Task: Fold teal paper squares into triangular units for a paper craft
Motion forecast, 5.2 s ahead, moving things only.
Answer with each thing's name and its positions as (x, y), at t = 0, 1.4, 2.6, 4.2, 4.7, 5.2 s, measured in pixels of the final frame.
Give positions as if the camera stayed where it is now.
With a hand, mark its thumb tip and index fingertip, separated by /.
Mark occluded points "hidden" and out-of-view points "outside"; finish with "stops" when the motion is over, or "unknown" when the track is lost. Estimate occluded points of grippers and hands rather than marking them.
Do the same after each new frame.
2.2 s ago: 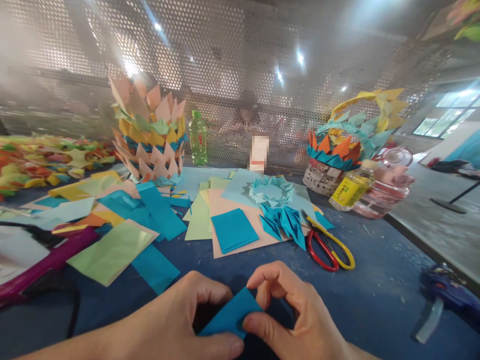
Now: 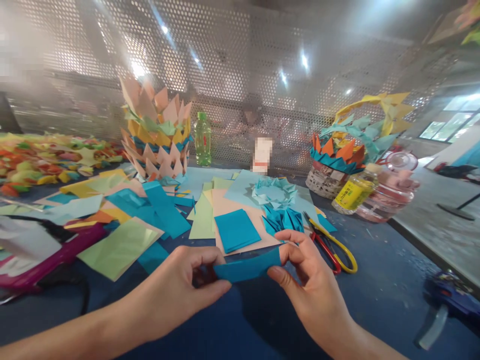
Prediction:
teal paper sheet: (248, 267) (237, 287) (240, 269) hidden hidden (197, 207)
red and yellow scissors: (330, 246) (330, 246) (330, 246) (225, 273) (226, 275) (222, 282)
left hand: (228, 284)/(222, 292) (231, 292)/(235, 303) (239, 266)/(235, 257) unknown
right hand: (270, 262)/(275, 243) (261, 277)/(253, 287) (257, 270)/(266, 284) (207, 248)/(226, 250) (209, 263)/(221, 252) (204, 266)/(220, 255)

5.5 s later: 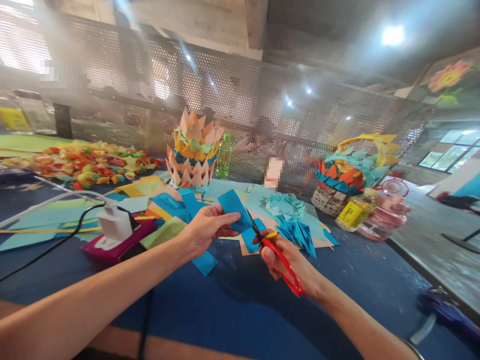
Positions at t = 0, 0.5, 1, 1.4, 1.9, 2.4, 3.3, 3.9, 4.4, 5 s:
teal paper sheet: (234, 210) (235, 211) (235, 210) (235, 211) (233, 216) (234, 219) (240, 230) (240, 231) stops
red and yellow scissors: (274, 254) (273, 254) (271, 254) (271, 255) (269, 259) (268, 265) (271, 268) stops
left hand: (239, 210)/(240, 211) (239, 212)/(240, 213) (240, 212)/(241, 213) (240, 212)/(241, 214) (232, 204)/(233, 208) (238, 209)/(238, 213) (249, 221)/(245, 219) (250, 221)/(248, 219) (250, 222)/(248, 218) (247, 218)/(248, 218)
right hand: (261, 247)/(256, 248) (254, 246)/(254, 247) (251, 248)/(255, 247) (250, 249)/(255, 248) (247, 253)/(252, 252) (248, 260)/(257, 260) (251, 261)/(255, 262) (247, 259)/(253, 266) (244, 260)/(254, 265) (248, 265)/(259, 270)

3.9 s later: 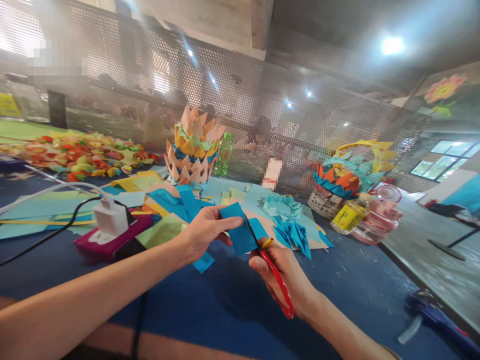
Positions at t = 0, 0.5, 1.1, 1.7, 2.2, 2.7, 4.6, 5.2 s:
teal paper sheet: (239, 229) (239, 230) (239, 233) (242, 240) (243, 242) (243, 242) (245, 248) (238, 229)
red and yellow scissors: (270, 267) (269, 268) (268, 269) (270, 270) (271, 271) (270, 272) (275, 272) (364, 277)
left hand: (250, 220)/(247, 218) (249, 221)/(248, 217) (247, 217)/(247, 217) (253, 224)/(252, 225) (254, 225)/(253, 228) (255, 226)/(254, 226) (257, 232)/(254, 234) (241, 213)/(241, 217)
right hand: (246, 257)/(251, 264) (243, 258)/(251, 264) (246, 263)/(256, 269) (245, 263)/(260, 272) (247, 258)/(263, 275) (245, 256)/(262, 271) (256, 250)/(265, 276) (351, 265)/(357, 266)

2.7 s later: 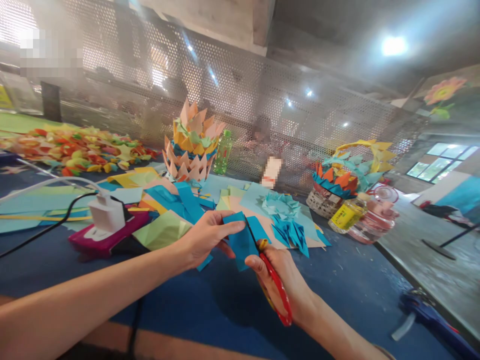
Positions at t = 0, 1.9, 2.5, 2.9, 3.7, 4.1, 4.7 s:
teal paper sheet: (242, 240) (244, 246) (237, 227) (236, 223) (233, 220) (246, 220) (257, 222)
red and yellow scissors: (269, 270) (274, 270) (360, 275) stops
left hand: (254, 224)/(253, 224) (256, 230)/(254, 232) (240, 211)/(240, 215) (239, 207)/(239, 211) (237, 205)/(236, 210) (238, 208)/(239, 213) (247, 216)/(238, 226)
right hand: (244, 254)/(260, 268) (255, 248)/(264, 274) (348, 264)/(354, 265) (296, 247)/(289, 246) outside (268, 222)/(265, 226) (271, 229)/(274, 221)

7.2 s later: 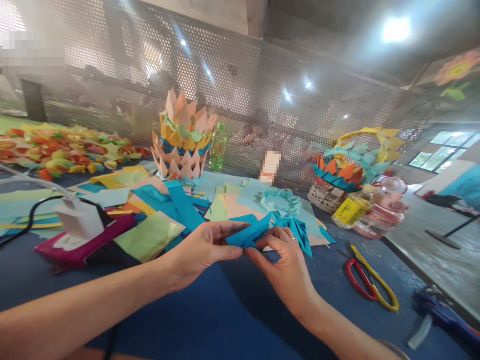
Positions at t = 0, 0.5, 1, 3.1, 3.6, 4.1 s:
left hand: (251, 255)/(258, 229) (249, 256)/(254, 236) (247, 254)/(253, 230) (249, 236)/(229, 244) unknown
right hand: (247, 247)/(255, 255) (247, 247)/(261, 246) (248, 244)/(261, 227) (254, 240)/(267, 223) (254, 242)/(265, 223) (250, 244)/(264, 223)

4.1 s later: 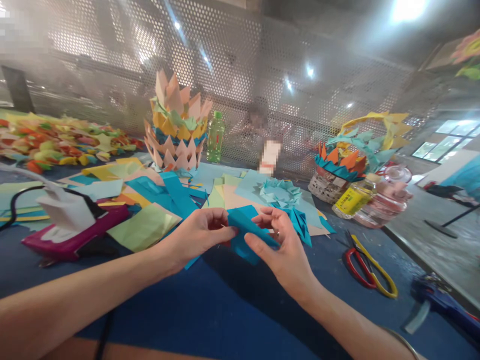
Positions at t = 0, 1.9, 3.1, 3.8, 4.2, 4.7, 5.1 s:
teal paper sheet: (247, 232) (237, 258) (237, 256) (237, 260) (237, 263) stops
left hand: (244, 232)/(233, 233) (248, 226)/(234, 239) (243, 226)/(238, 236) (241, 231)/(233, 242) stops
right hand: (246, 234)/(261, 213) (253, 239)/(238, 239) (246, 235)/(252, 256) (245, 238)/(245, 253) (244, 240)/(247, 256) (244, 241)/(245, 255) (242, 240)/(251, 260)

